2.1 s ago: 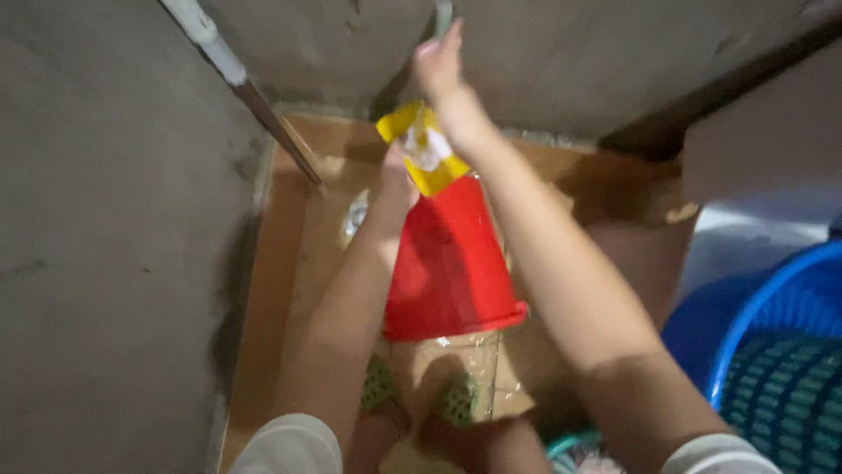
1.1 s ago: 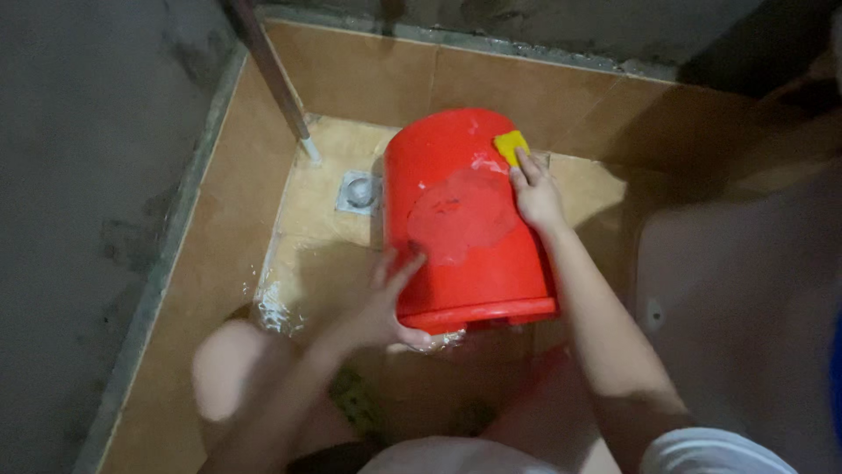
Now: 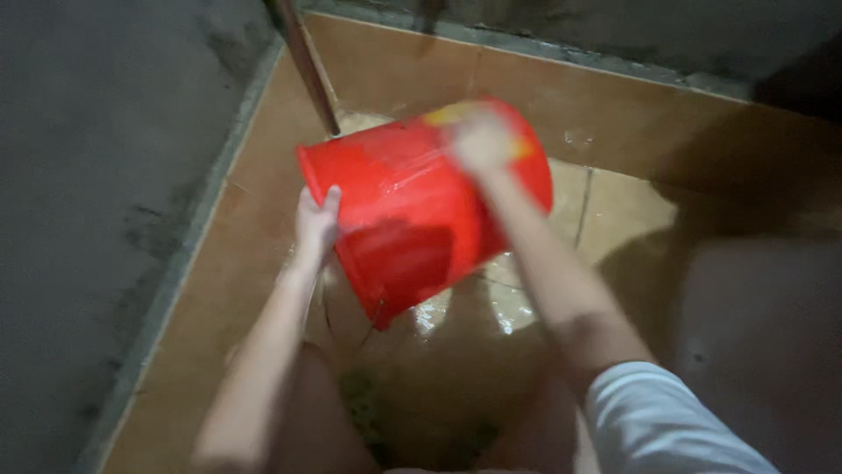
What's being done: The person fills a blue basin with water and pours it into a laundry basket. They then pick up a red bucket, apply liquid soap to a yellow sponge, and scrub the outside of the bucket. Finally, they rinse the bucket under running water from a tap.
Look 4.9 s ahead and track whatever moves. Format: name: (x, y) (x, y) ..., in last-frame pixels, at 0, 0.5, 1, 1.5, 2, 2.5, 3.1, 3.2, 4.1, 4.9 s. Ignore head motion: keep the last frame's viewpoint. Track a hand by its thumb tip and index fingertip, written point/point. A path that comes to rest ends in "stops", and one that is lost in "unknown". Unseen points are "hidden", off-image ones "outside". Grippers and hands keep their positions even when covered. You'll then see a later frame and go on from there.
red plastic bucket: (421, 208) (433, 190) (475, 197) (466, 188) (526, 221) (563, 224) (552, 218) (561, 211) (548, 218) (547, 215)
yellow sponge: (474, 129) (533, 132) (446, 166) (477, 154) (549, 178) (647, 184) (612, 170) (686, 208) (574, 163) (503, 173)
left hand: (336, 187)/(336, 181) (345, 191)/(353, 180) (382, 107)/(384, 126) (384, 204)/(388, 181) (437, 228)/(451, 204) (483, 156)/(491, 157) (472, 154)/(474, 153) (475, 146)/(480, 146) (459, 144)/(455, 168) (462, 106)/(460, 128)
right hand: (453, 129)/(452, 121) (495, 113)/(514, 102) (449, 178)/(449, 159) (453, 148)/(465, 120) (534, 172)/(554, 145) (623, 173)/(656, 161) (589, 180)/(608, 173) (634, 198)/(663, 185) (558, 176)/(569, 170) (485, 201)/(489, 167)

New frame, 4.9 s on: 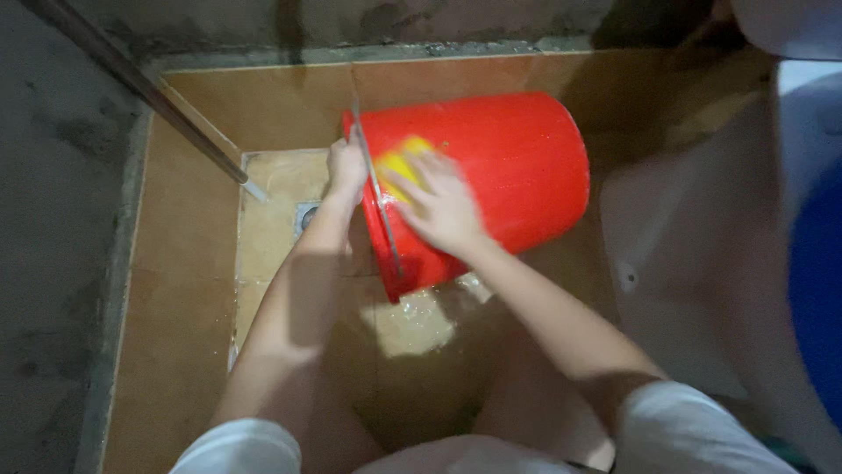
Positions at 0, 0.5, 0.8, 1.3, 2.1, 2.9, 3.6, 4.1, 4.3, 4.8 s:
red plastic bucket: (467, 188) (463, 191) (459, 186) (466, 188) (487, 192) (487, 170) (484, 173) (487, 163) (497, 165) (497, 156)
yellow sponge: (408, 167) (451, 117) (453, 142) (411, 164) (486, 140) (509, 125) (525, 170) (596, 110) (483, 108) (440, 156)
left hand: (354, 122)/(362, 142) (347, 124)/(357, 148) (345, 110)/(362, 129) (397, 208)/(384, 209) (389, 150)/(385, 162) (397, 209)/(389, 199) (397, 133)/(396, 145) (400, 134)/(396, 145) (402, 135)/(400, 146) (396, 137)/(407, 141)
right hand: (404, 198)/(394, 167) (439, 121)/(439, 123) (447, 174)/(450, 158) (409, 193)/(402, 173) (487, 159)/(493, 140) (490, 126)/(524, 105) (535, 163)/(540, 142) (589, 98)/(611, 83) (479, 131)/(476, 116) (440, 178)/(445, 152)

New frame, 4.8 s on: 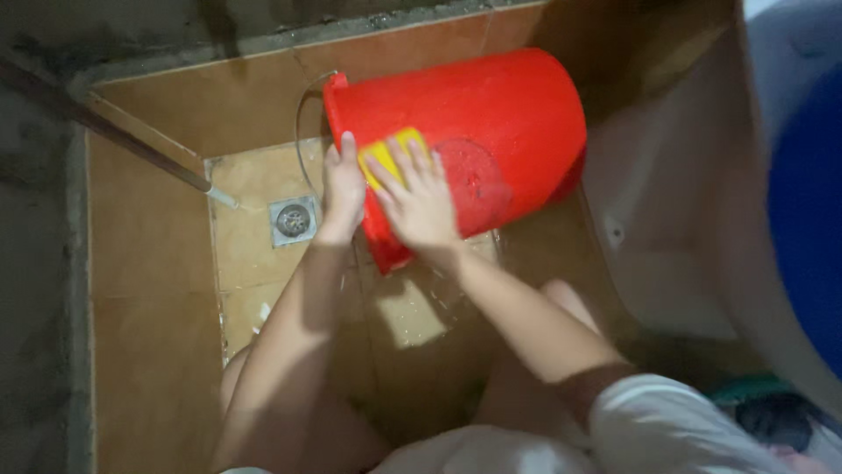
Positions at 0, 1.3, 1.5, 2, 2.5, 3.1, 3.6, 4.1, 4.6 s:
red plastic bucket: (454, 151) (430, 169) (432, 163) (454, 186) (506, 161) (525, 154) (527, 146) (524, 139) (520, 143)
yellow sponge: (393, 158) (450, 135) (497, 181) (558, 156) (590, 87) (530, 161) (527, 57) (514, 74) (596, 105)
left hand: (345, 143)/(359, 146) (316, 116)/(326, 135) (321, 116)/(328, 132) (366, 189)/(366, 188) (369, 226)/(370, 227) (425, 159)/(409, 142) (466, 162)/(413, 115) (466, 154)/(411, 108) (456, 154)/(403, 114)
right hand: (397, 181)/(399, 153) (449, 150)/(460, 129) (463, 157)/(491, 136) (572, 104)/(560, 114) (544, 72)/(594, 58) (498, 171)/(519, 133) (480, 61)/(490, 34) (478, 68)/(482, 53) (545, 102)/(569, 66)

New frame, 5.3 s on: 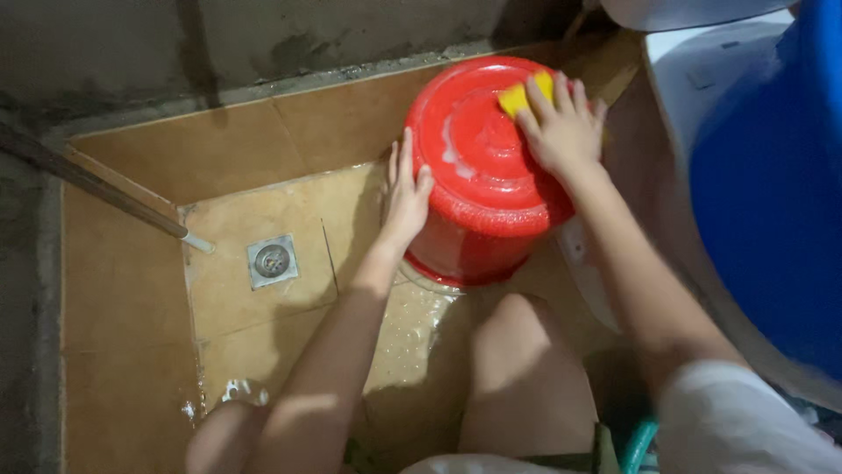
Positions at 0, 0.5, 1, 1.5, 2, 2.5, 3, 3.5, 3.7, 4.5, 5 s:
red plastic bucket: (489, 171) (494, 170) (493, 154) (500, 155) (478, 166) (500, 156) (521, 144) (514, 152) (512, 159) (509, 150) (517, 155)
yellow sponge: (534, 99) (515, 107) (566, 95) (449, 136) (523, 75) (453, 159) (540, 188) (481, 83) (531, 86) (507, 103) (521, 92)
left hand: (422, 170)/(400, 133) (413, 176)/(405, 140) (427, 183)/(407, 154) (474, 184)/(412, 149) (493, 214)/(406, 143) (491, 209)/(424, 146) (474, 180)/(432, 139) (473, 162)/(417, 126) (470, 166)/(415, 131) (465, 163)/(415, 138) (453, 159)/(421, 134)
right hand: (501, 120)/(507, 90) (471, 117)/(482, 85) (557, 100)/(576, 75) (440, 160)/(429, 140) (492, 73)/(501, 60) (424, 181)/(415, 145) (517, 202)/(507, 171) (443, 89)/(434, 78) (499, 100)/(495, 83) (470, 108)/(464, 96) (481, 95)/(479, 60)

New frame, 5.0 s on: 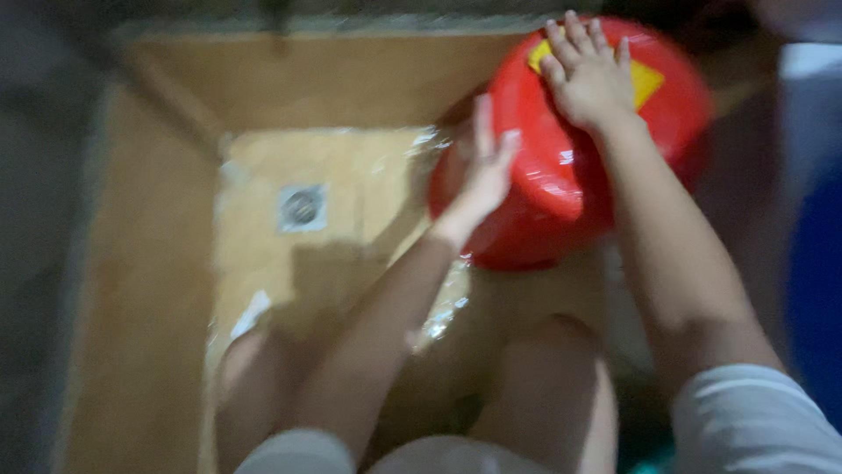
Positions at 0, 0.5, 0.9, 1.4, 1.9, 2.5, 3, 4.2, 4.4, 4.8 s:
red plastic bucket: (576, 138) (569, 133) (577, 134) (567, 141) (525, 129) (393, 135) (393, 138) (374, 131) (384, 132) (387, 128)
yellow sponge: (599, 71) (631, 137) (564, 103) (683, 134) (643, 107) outside outside (315, 65) (323, 65) (323, 65)
left hand: (508, 128)/(480, 94) (501, 114)/(478, 78) (485, 110)/(471, 80) (492, 114)/(475, 79) (420, 112)/(408, 91) (264, 113)/(237, 97) (264, 76)/(243, 58) (241, 82)/(227, 45) (257, 88)/(244, 45) (260, 84)/(254, 47)
right hand: (555, 64)/(562, 25) (632, 137)/(662, 113) (514, 103)/(519, 74) (678, 143)/(688, 122) (619, 106)/(669, 78) outside outside outside outside outside

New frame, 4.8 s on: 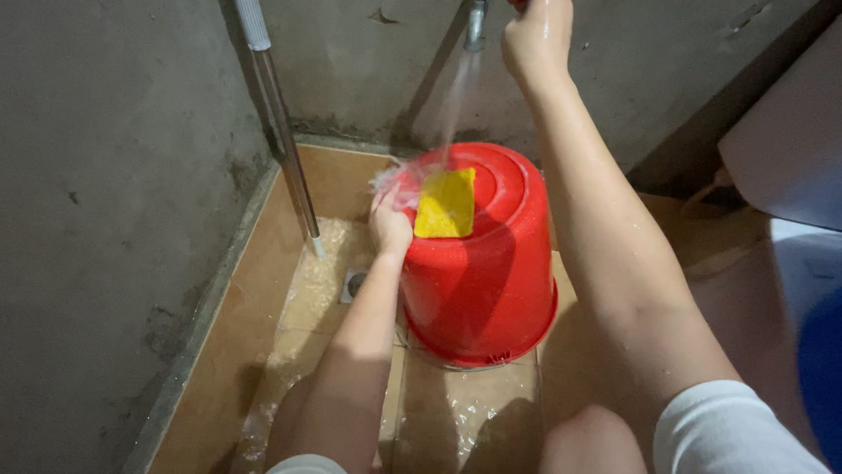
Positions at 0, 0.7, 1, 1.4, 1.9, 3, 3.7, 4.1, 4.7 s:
red plastic bucket: (476, 253) (473, 249) (474, 245) (469, 248) (449, 244) (428, 254) (427, 248) (421, 245) (430, 256)
yellow sponge: (445, 203) (445, 195) (440, 176) (540, 195) (477, 169) (444, 213) (410, 247) (466, 206) (464, 242)
left hand: (393, 208)/(396, 185) (407, 214)/(389, 185) (388, 208)/(388, 188) (390, 214)/(389, 191) (366, 258)/(352, 259) (374, 242)/(361, 221) (364, 243)/(359, 221) (358, 239)/(357, 218) (368, 242)/(352, 224)
right hand: (528, 14)/(520, 6) (419, 216)/(449, 185) (400, 204)/(410, 174) (507, 207)/(532, 174) (487, 198)/(472, 161) (412, 239)/(418, 208) (384, 267)/(379, 239) (460, 230)/(453, 213) (467, 275)/(455, 261)

